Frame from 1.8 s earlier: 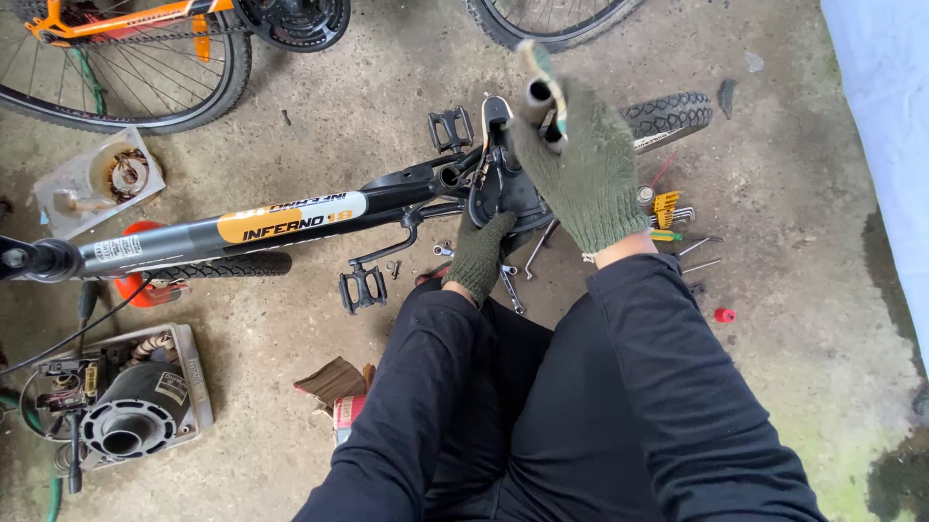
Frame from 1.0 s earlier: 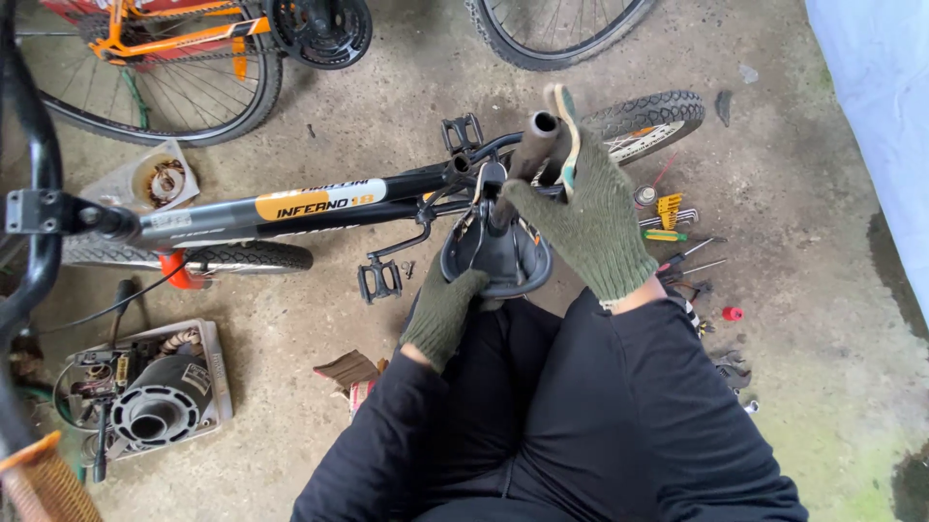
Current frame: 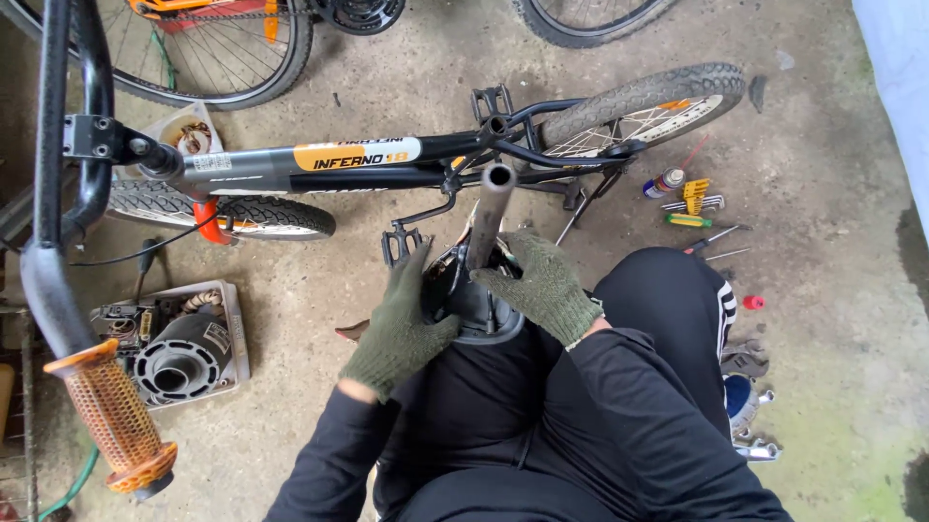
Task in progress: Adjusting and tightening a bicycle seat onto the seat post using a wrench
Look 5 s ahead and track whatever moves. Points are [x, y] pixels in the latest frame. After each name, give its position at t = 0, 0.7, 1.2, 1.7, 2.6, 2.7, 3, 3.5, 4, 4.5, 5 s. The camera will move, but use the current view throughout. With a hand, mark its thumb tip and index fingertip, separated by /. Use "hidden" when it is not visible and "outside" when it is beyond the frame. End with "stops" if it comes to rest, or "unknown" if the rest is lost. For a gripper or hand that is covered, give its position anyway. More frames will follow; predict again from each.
small cream-handled wire brush: [507, 249] [504, 244] [506, 244] [510, 244] [492, 262] [493, 261] [494, 262] [500, 255] [507, 251] [515, 254] [517, 256]
left hand: [460, 314]/[431, 236] [489, 258]/[484, 238] [495, 251]/[489, 236] [463, 225]/[474, 207] [456, 203]/[454, 209] [446, 208]/[458, 238] [448, 209]/[464, 249] [468, 288]/[465, 243] [476, 292]/[475, 238] [498, 288]/[496, 232] [490, 287]/[508, 246]
right hand: [477, 275]/[494, 240] [470, 272]/[492, 251] [480, 268]/[498, 244] [466, 289]/[497, 215] [459, 299]/[488, 256] [466, 296]/[488, 248] [461, 294]/[484, 253] [488, 294]/[496, 253] [493, 280]/[504, 249] [500, 285]/[507, 253] [506, 275]/[514, 243]

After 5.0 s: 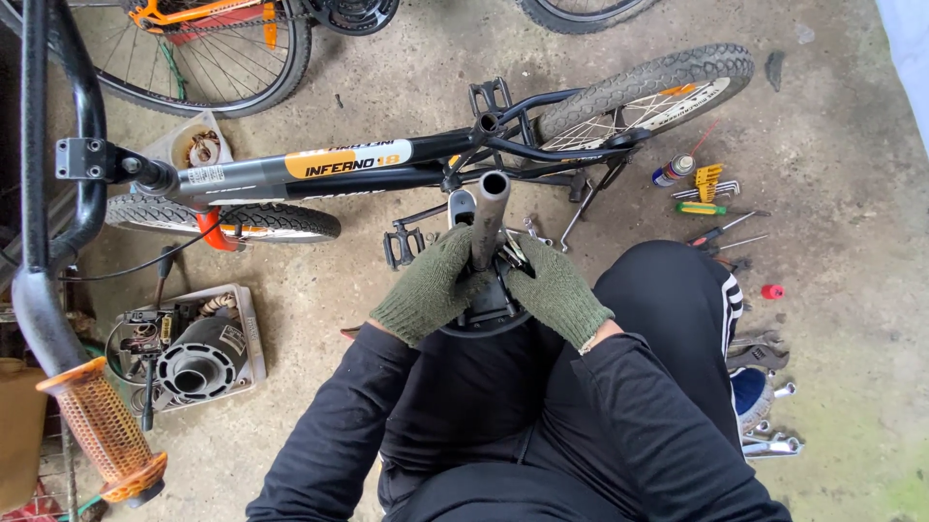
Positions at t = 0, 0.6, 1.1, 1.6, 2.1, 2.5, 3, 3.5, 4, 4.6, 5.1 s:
small cream-handled wire brush: [515, 248] [529, 163] [503, 156] [490, 120] [481, 140] [569, 179] [509, 222] [505, 228] [507, 240] [516, 236] [521, 239]
left hand: [485, 280]/[500, 239] [499, 289]/[497, 230] [492, 277]/[483, 226] [484, 279]/[485, 245] [489, 283]/[466, 211] [486, 283]/[472, 203] [445, 269]/[443, 220] [451, 258]/[445, 241] [461, 265]/[447, 221] [483, 253]/[476, 220] [495, 283]/[482, 225]
right hand: [503, 267]/[512, 235] [473, 207]/[502, 142] [448, 188]/[475, 154] [444, 169]/[467, 113] [438, 193]/[449, 106] [485, 212]/[505, 178] [482, 253]/[494, 201] [472, 264]/[485, 217] [479, 270]/[491, 224] [503, 267]/[511, 225] [486, 253]/[499, 234]

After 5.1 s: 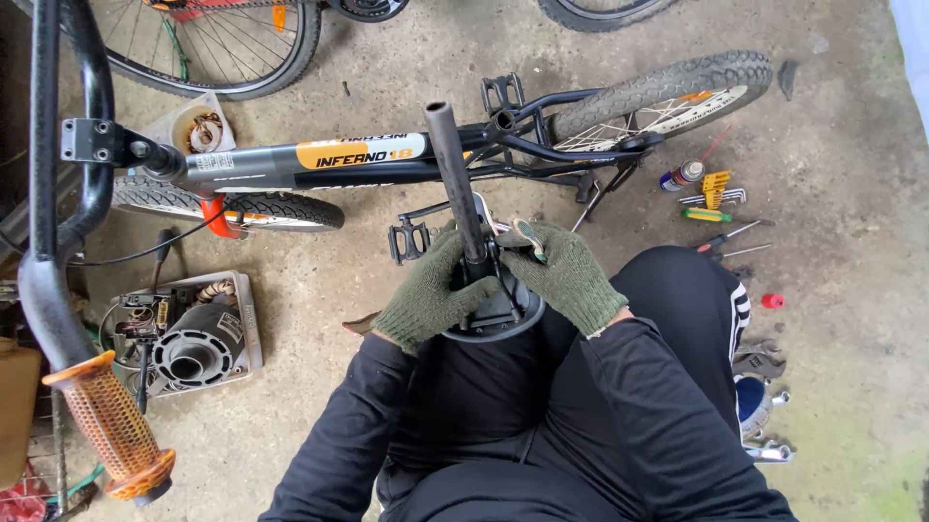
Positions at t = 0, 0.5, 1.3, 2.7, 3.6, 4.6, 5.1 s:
black bicycle saddle with metal seat post: [480, 268] [479, 269] [481, 267] [489, 262] [482, 238] [476, 253] [476, 257]
small cream-handled wire brush: [531, 239] [528, 243] [492, 222] [551, 168] [594, 223] [620, 236] [620, 236]
silver double-ended ring wrench: hidden hidden hidden hidden [552, 159] [547, 170] [544, 196]
left hand: [505, 283]/[493, 224] [496, 285]/[489, 242] [497, 283]/[485, 244] [501, 269]/[484, 229] [493, 255]/[495, 234] [473, 269]/[472, 228] [477, 275]/[473, 235]
right hand: [496, 252]/[509, 234] [501, 257]/[509, 238] [470, 217]/[471, 208] [560, 144]/[545, 163] [585, 222]/[590, 230] [524, 248]/[530, 244] [530, 266]/[534, 265]

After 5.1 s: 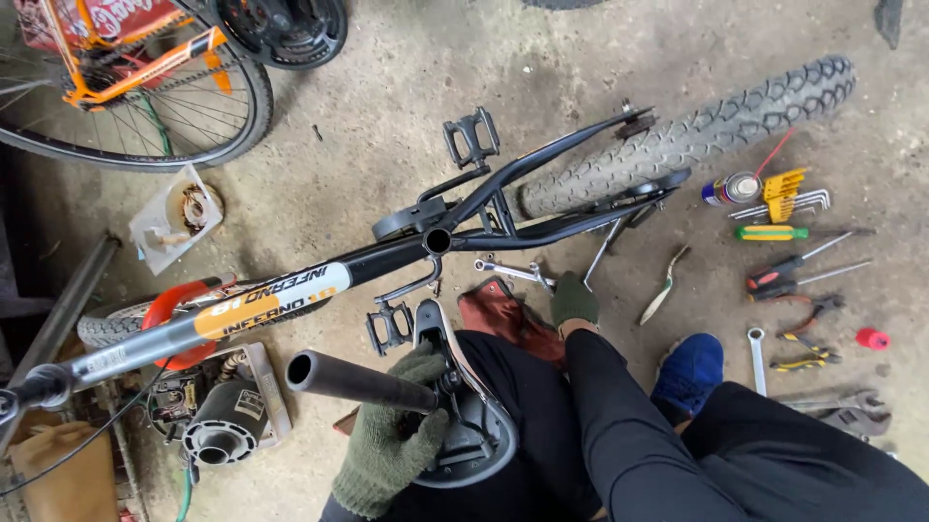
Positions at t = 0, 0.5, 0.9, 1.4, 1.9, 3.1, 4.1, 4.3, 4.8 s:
black bicycle saddle with metal seat post: [441, 400] [441, 390] [443, 385] [437, 407] [434, 437] [476, 410] [472, 418] stops
silver double-ended ring wrench: [543, 281] [548, 280] [538, 304] hidden hidden hidden hidden hidden hidden
left hand: [442, 424]/[439, 369] [442, 415]/[442, 359] [449, 405]/[447, 355] [440, 424]/[446, 374] [438, 452]/[443, 400] [506, 414]/[481, 370] [483, 427]/[481, 384] [503, 421]/[486, 385] [492, 429]/[480, 380]
right hand: [560, 289]/[565, 286] [558, 297]/[562, 290] [543, 295]/[542, 295] [564, 342]/[565, 320] [555, 460]/[553, 404] [542, 458]/[538, 385] [563, 458]/[551, 425] [568, 446]/[559, 420] [617, 373]/[645, 346]

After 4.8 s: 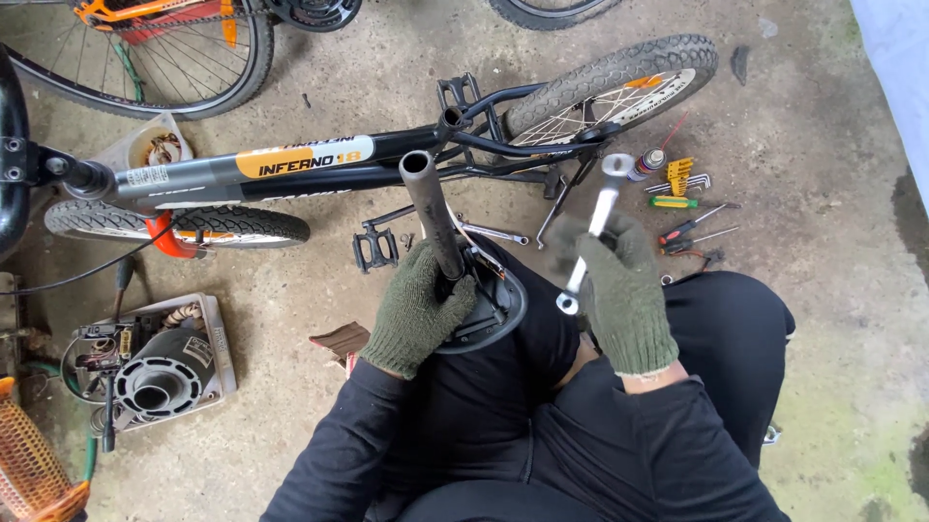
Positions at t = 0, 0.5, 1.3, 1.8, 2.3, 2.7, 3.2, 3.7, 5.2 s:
black bicycle saddle with metal seat post: [457, 278] [458, 274] [453, 275] [452, 272] [450, 274] [447, 277] [451, 279] [458, 289] [417, 323]
silver double-ended ring wrench: [592, 235] [598, 220] [593, 225] [587, 229] [560, 271] [520, 299] [514, 304] [553, 286] [591, 246]
silver double-ended ring wrench: [495, 233] [495, 233] [495, 233] [495, 233] [495, 233] [495, 233] [495, 233] [495, 233] [497, 211]
left hand: [475, 274]/[460, 254] [484, 275]/[468, 251] [475, 275]/[459, 256] [451, 269]/[444, 238] [469, 281]/[458, 238] [478, 298]/[461, 243] [479, 286]/[465, 246] [470, 298]/[466, 260] [423, 342]/[410, 287]
right hand: [566, 226]/[584, 208] [591, 217]/[596, 200] [608, 230]/[584, 209] [601, 222]/[559, 206] [556, 293]/[534, 257] [527, 339]/[499, 312] [527, 341]/[502, 325] [558, 322]/[530, 303] [525, 236]/[530, 226]

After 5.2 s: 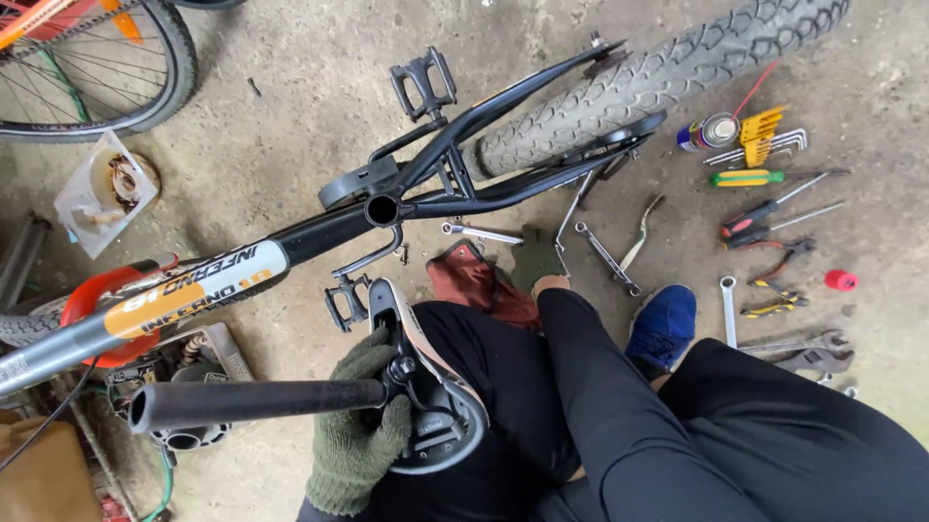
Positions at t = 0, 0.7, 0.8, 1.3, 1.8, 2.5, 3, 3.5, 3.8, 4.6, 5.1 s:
black bicycle saddle with metal seat post: [398, 389] [398, 374] [402, 376] [414, 361] [421, 330] [444, 327] [440, 333] [443, 328] stops
silver double-ended ring wrench: [485, 235] [509, 264] [512, 266] [531, 313] [537, 281] [582, 328] [526, 415] [529, 367] [516, 359] [515, 385] [499, 268]
left hand: [405, 407]/[388, 351] [406, 394]/[397, 336] [406, 396]/[399, 342] [406, 359]/[422, 325] [452, 356]/[419, 299] [447, 321]/[437, 295] [451, 345]/[441, 298] [457, 342]/[445, 305] [461, 340]/[447, 299] [458, 339]/[446, 298] [457, 341]/[448, 307]
right hand: [513, 262]/[518, 250] [522, 276]/[513, 265] [531, 274]/[521, 264] [577, 348]/[558, 307] [580, 354]/[579, 295] [594, 279]/[578, 276] [516, 416]/[502, 397] [520, 389]/[524, 347] [517, 377]/[510, 322] [493, 367]/[480, 346] [480, 294]/[476, 274]

